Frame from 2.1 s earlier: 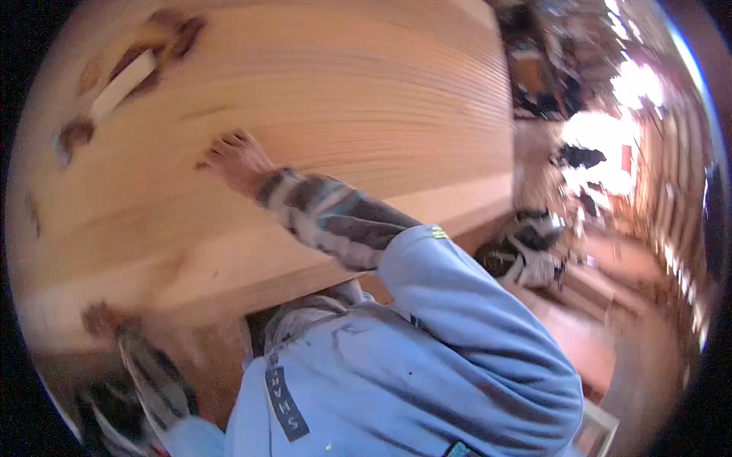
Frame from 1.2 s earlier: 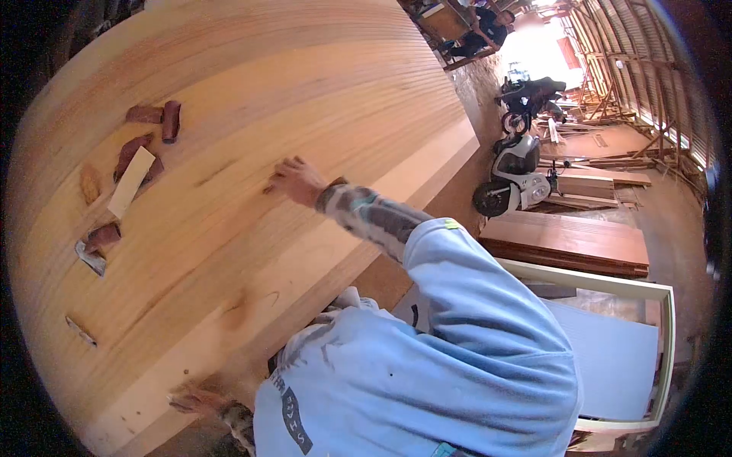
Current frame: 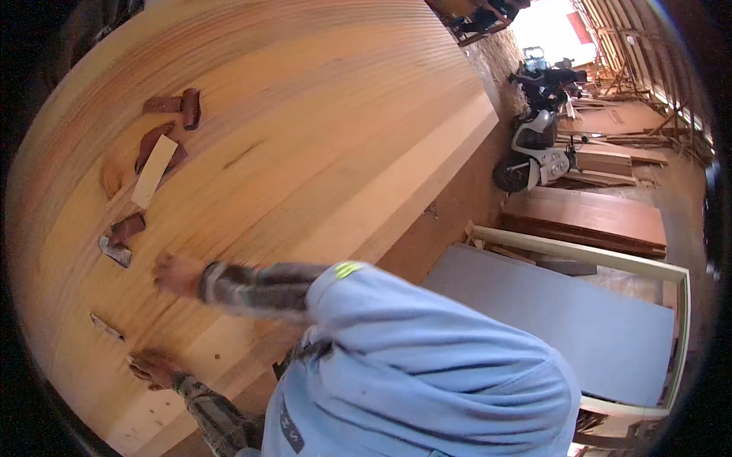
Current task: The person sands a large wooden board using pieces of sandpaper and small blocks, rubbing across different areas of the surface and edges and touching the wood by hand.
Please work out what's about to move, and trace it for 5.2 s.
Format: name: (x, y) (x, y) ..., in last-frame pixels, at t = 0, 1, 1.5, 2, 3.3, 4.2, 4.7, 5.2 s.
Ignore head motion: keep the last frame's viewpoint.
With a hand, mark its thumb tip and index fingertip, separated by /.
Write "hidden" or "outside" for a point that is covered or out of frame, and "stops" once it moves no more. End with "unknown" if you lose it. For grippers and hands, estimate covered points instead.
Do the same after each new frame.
small dark brown piece of sandpaper: (159, 278) (314, 155) (367, 200) (414, 172) (421, 151) (278, 146) (272, 151) (219, 189)
left hand: (145, 360)/(129, 362) (172, 368)/(157, 375) (353, 212)/(338, 197) (408, 161)/(404, 163) (413, 159)/(402, 155) (289, 151)/(288, 147) (288, 155)/(285, 151) (236, 189)/(236, 185)
right hand: (168, 282)/(164, 282) (316, 159)/(308, 159) (370, 194)/(361, 192) (428, 171)/(417, 170) (441, 149)/(430, 146) (421, 147)/(426, 136) stops

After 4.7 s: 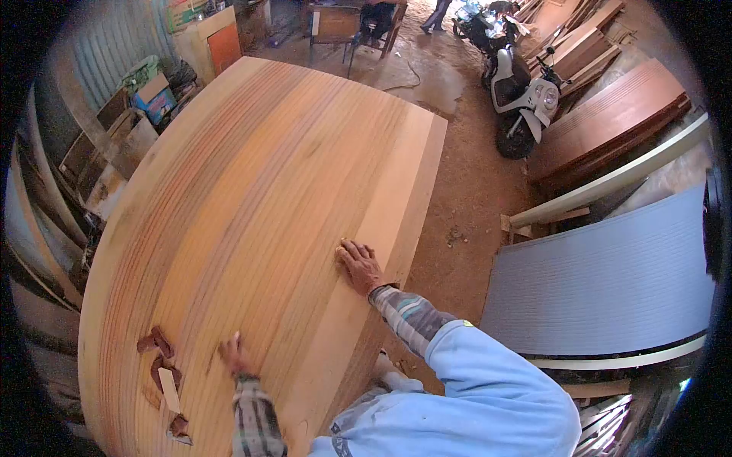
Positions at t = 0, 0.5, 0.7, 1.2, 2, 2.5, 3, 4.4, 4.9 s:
small dark brown piece of sandpaper: (226, 346) (211, 387) (222, 361) (215, 360) (228, 332) hidden hidden hidden (226, 337)
left hand: (240, 341)/(237, 339) (223, 380)/(221, 379) (233, 359)/(231, 356) (226, 354)/(224, 351) (244, 321)/(242, 317) (294, 215)/(294, 206) (310, 190)/(310, 182) (290, 236)/(290, 221) (238, 333)/(238, 325)
right hand: (342, 264)/(342, 248) (341, 264)/(341, 249) (342, 262)/(342, 248) (343, 264)/(341, 250) (362, 184)/(365, 166) (359, 179)/(361, 162) (358, 178)/(358, 163) stops

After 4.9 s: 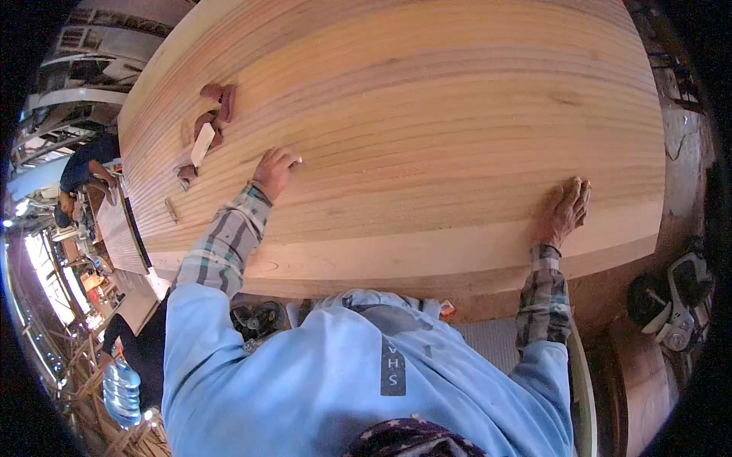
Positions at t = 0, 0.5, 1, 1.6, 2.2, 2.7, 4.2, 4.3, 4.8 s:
left hand: (302, 164)/(309, 158) (403, 152)/(417, 135) (474, 137)/(480, 122) (443, 141)/(458, 129) (283, 172)/(285, 168) (492, 134)/(501, 130) (572, 133)/(575, 128) (607, 133)/(615, 129) (592, 133)/(605, 131)
right hand: (561, 187)/(580, 178) (559, 187)/(578, 179) (560, 187)/(579, 179) (563, 190)/(581, 182) (567, 193)/(583, 187) (568, 199)/(587, 191) (648, 180)/(658, 177) stops

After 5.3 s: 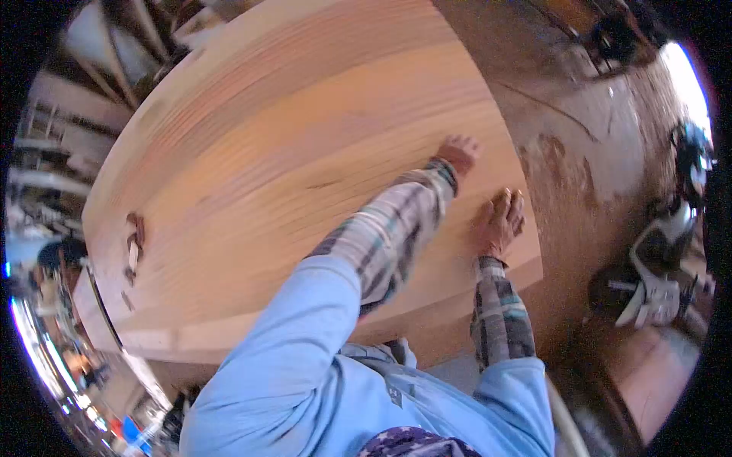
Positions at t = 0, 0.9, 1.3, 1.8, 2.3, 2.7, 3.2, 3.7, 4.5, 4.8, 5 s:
left hand: (457, 163)/(465, 152) (424, 176)/(432, 166) (383, 192)/(394, 182) (407, 184)/(419, 175) (313, 208)/(319, 197) (275, 230)/(276, 222) (403, 177)/(411, 164) (384, 183)/(390, 173) (485, 143)/(490, 137) (421, 166)/(427, 160) (294, 210)/(295, 203)

